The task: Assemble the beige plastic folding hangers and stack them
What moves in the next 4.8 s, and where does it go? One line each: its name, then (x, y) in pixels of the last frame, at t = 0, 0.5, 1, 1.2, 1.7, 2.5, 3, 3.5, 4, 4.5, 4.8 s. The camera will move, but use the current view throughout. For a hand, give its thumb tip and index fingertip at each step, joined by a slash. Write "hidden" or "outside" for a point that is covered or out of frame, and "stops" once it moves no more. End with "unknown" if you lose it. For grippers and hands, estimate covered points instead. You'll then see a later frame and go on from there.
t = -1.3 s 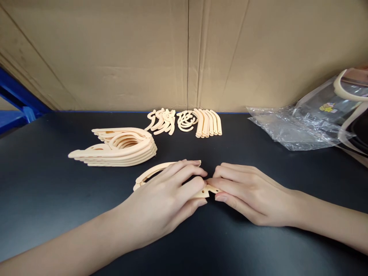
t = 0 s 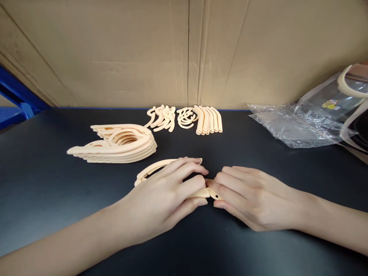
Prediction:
beige folding hanger: (171, 177) (184, 185) (184, 188) (185, 189) (184, 189) (209, 190) (213, 201) (201, 165) (202, 163) (201, 168) (200, 167)
beige hanger end piece: (214, 194) (221, 188) (211, 185) (212, 186) hidden hidden hidden hidden hidden hidden hidden
left hand: (199, 197)/(205, 195) (187, 179)/(196, 178) (189, 170)/(189, 158) (181, 163)/(187, 155) (173, 161)/(183, 158) (185, 174)/(202, 166) (195, 212)/(211, 166) (192, 179)/(197, 150) (194, 181)/(196, 147) (190, 179)/(202, 149) (190, 181)/(202, 147)
right hand: (216, 201)/(223, 203) (223, 191)/(214, 191) (225, 212)/(217, 205) (215, 228)/(217, 197) (228, 227)/(210, 230) (223, 164)/(217, 165) (220, 188)/(212, 186) (221, 156)/(233, 169) (223, 154)/(229, 168) (220, 165)/(231, 172) (221, 167)/(231, 175)

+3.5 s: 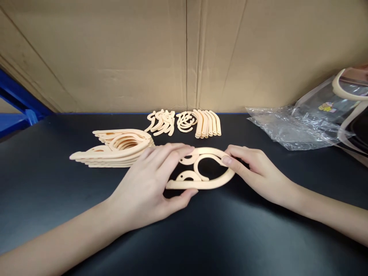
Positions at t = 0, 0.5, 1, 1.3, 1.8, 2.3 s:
right hand: (220, 160)/(231, 172) (221, 158)/(227, 171) (218, 169)/(230, 175) (219, 171)/(230, 178) stops

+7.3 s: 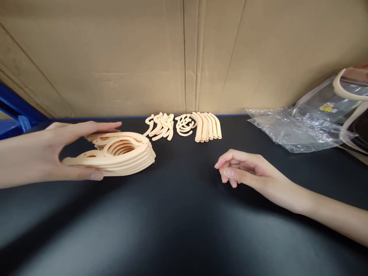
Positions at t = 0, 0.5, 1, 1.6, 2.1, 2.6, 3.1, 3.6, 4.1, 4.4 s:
beige folding hanger: hidden (124, 149) (124, 149) (112, 150) stops
pair of beige hanger end pieces: hidden hidden hidden hidden hidden (167, 127) (168, 127) (166, 127) (161, 110) (192, 157)

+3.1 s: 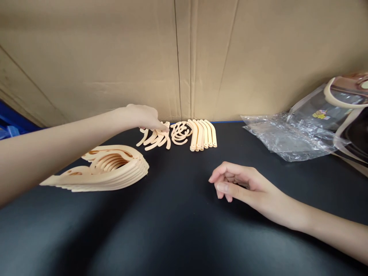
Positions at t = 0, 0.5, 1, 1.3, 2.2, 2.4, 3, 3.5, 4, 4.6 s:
pair of beige hanger end pieces: (163, 136) (161, 136) (156, 120) (185, 173) (185, 213) (185, 213) (190, 208) (190, 207) (187, 210) (190, 206)
left hand: (169, 134)/(152, 134) (165, 134)/(155, 134) (164, 112)/(151, 112) (197, 148)/(173, 153) (204, 196)/(192, 186) (205, 195)/(193, 180) (181, 221)/(183, 221) (181, 216)/(178, 222) (176, 208)/(173, 227) (185, 213)/(202, 193)
right hand: (214, 184)/(211, 186) (214, 185)/(211, 187) (214, 186)/(212, 188) (215, 184)/(212, 187) (215, 189)/(211, 190) (214, 192)/(210, 194) (213, 207)/(197, 195) (214, 203)/(198, 193) stops

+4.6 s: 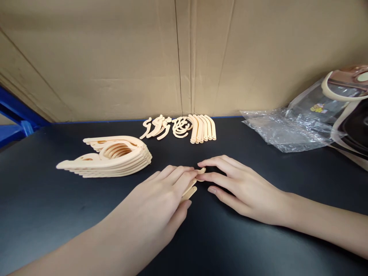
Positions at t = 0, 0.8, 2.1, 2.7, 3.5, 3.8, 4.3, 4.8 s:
beige hanger hook: hidden hidden (181, 130) (181, 131) (174, 154) (170, 167) (179, 166) (171, 166)
left hand: (185, 196)/(201, 179) (182, 190)/(202, 184) (180, 129)/(173, 131) (183, 132)/(173, 125) unknown
right hand: (212, 187)/(199, 181) (212, 182)/(202, 183) (216, 179)/(206, 181) (217, 180)/(207, 182) (215, 180)/(207, 180) (216, 178)/(208, 178) (216, 178)/(208, 178) (218, 151)/(212, 140)

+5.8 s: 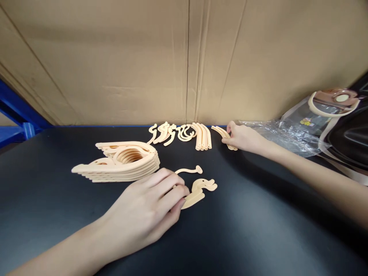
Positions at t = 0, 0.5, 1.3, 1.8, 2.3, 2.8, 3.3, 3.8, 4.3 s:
beige hanger hook: (181, 171) (181, 171) (183, 171) (184, 173) (184, 170) (213, 189) (234, 154) (235, 152) (237, 148)
beige curved hanger arm: (223, 136) (226, 157) (223, 170) (223, 168) (220, 174) (220, 174) (220, 174) (223, 179) (232, 170)
beige curved hanger arm: (226, 134) (228, 153) (225, 166) (224, 164) (222, 170) stops
left hand: (181, 197)/(189, 199) (184, 194)/(183, 191) (171, 188)/(176, 186) (170, 185)/(180, 181) (162, 176)/(170, 179) (193, 210)/(201, 202) (192, 205)/(209, 197) (198, 172)/(191, 173) (202, 155)/(198, 160)
right hand: (224, 139)/(228, 134) (238, 167)/(241, 161) (228, 177)/(234, 173) (229, 174)/(234, 170) (227, 182)/(229, 176) (226, 207)/(241, 219) (231, 162)/(227, 166) (233, 158)/(227, 164) (235, 153)/(228, 159)

